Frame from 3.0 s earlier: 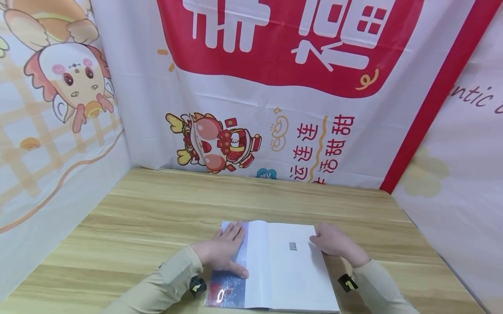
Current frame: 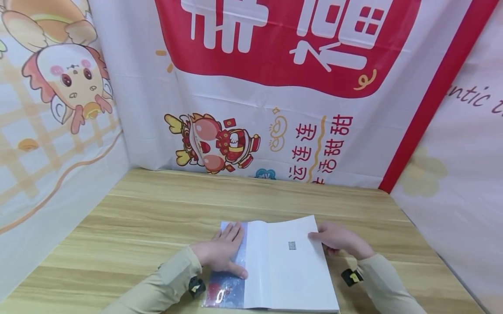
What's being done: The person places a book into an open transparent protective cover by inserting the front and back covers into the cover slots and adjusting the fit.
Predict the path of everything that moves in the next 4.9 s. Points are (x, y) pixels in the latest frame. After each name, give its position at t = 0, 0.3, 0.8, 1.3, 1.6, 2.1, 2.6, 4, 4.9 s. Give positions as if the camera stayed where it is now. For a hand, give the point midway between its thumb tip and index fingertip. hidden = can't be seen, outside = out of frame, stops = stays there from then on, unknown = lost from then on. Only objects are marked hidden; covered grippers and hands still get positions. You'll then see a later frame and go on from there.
paperback book with blue cover: (270, 265) (270, 265) (270, 265) (272, 265) (273, 270) (273, 264) (271, 261) (271, 257) (265, 252)
right hand: (308, 239) (307, 240) (305, 233) (297, 223) (296, 222) (296, 220) (290, 216) (289, 217) (283, 207)

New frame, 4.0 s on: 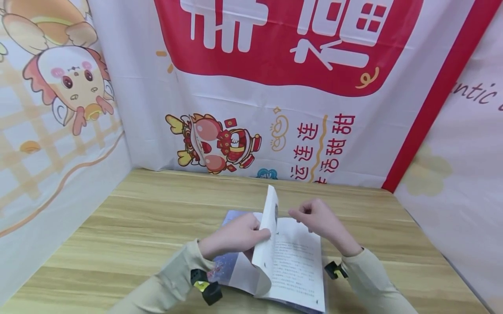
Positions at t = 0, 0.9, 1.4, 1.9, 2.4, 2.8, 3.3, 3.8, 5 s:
paperback book with blue cover: (271, 258) (265, 253) (265, 251) (272, 252) (277, 258) (277, 255) (282, 256) (282, 255) (278, 254)
left hand: (267, 240) (240, 233) (229, 233) (236, 233) (238, 242) (232, 251) (229, 252) (228, 247) (227, 241)
right hand: (290, 217) (284, 207) (270, 218) (262, 224) (256, 230) (268, 224) (301, 211) (311, 212) (309, 221)

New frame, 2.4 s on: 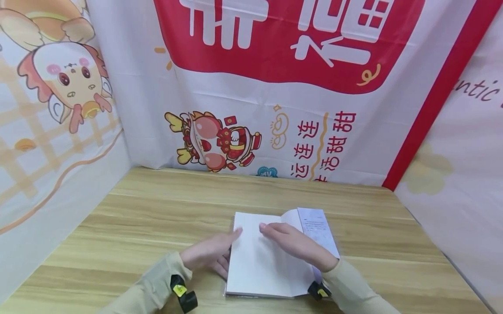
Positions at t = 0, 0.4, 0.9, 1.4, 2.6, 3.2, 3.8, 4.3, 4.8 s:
paperback book with blue cover: (278, 256) (278, 254) (283, 255) (283, 254) (279, 253) (276, 253) (272, 253) (268, 254) (267, 254)
left hand: (239, 241) (232, 250) (229, 251) (229, 246) (227, 240) (229, 238) (234, 240) (253, 227) (272, 226)
right hand: (257, 229) (268, 223) (302, 210) (311, 211) (310, 220) (305, 223) (299, 226) (294, 228) (289, 230)

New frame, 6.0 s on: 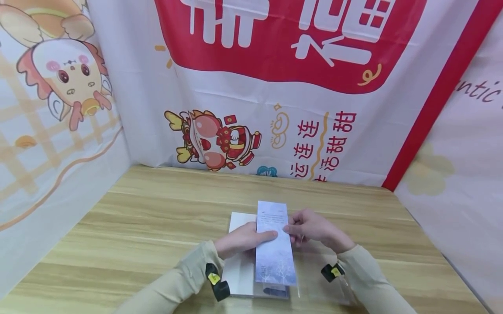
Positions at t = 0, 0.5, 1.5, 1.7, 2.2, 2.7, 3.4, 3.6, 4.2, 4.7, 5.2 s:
transparent plastic book cover: (316, 269) (316, 269) (316, 269) (316, 269) (316, 269) (317, 264) (325, 260) (326, 261) stops
left hand: (272, 232) (273, 234) (273, 235) (273, 237) (271, 238) (269, 239) (271, 238) (271, 239) (272, 241) (277, 249) (277, 250)
right hand: (282, 232) (282, 235) (284, 232) (283, 235) (300, 239) (305, 251) (305, 257) (304, 252) stops

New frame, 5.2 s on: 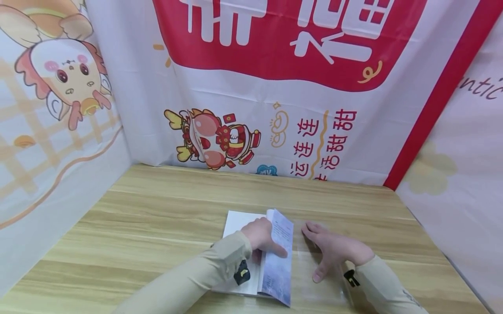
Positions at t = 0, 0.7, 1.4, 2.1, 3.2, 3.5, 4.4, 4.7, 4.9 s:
left hand: (275, 249) (276, 235) (278, 229) (280, 238) (280, 235) (282, 234) stops

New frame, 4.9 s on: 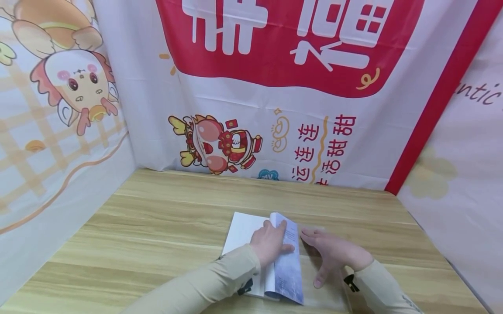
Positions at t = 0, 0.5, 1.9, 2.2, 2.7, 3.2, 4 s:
left hand: (285, 233) (283, 228) (278, 246) (278, 245) (278, 246) (279, 246) (280, 251)

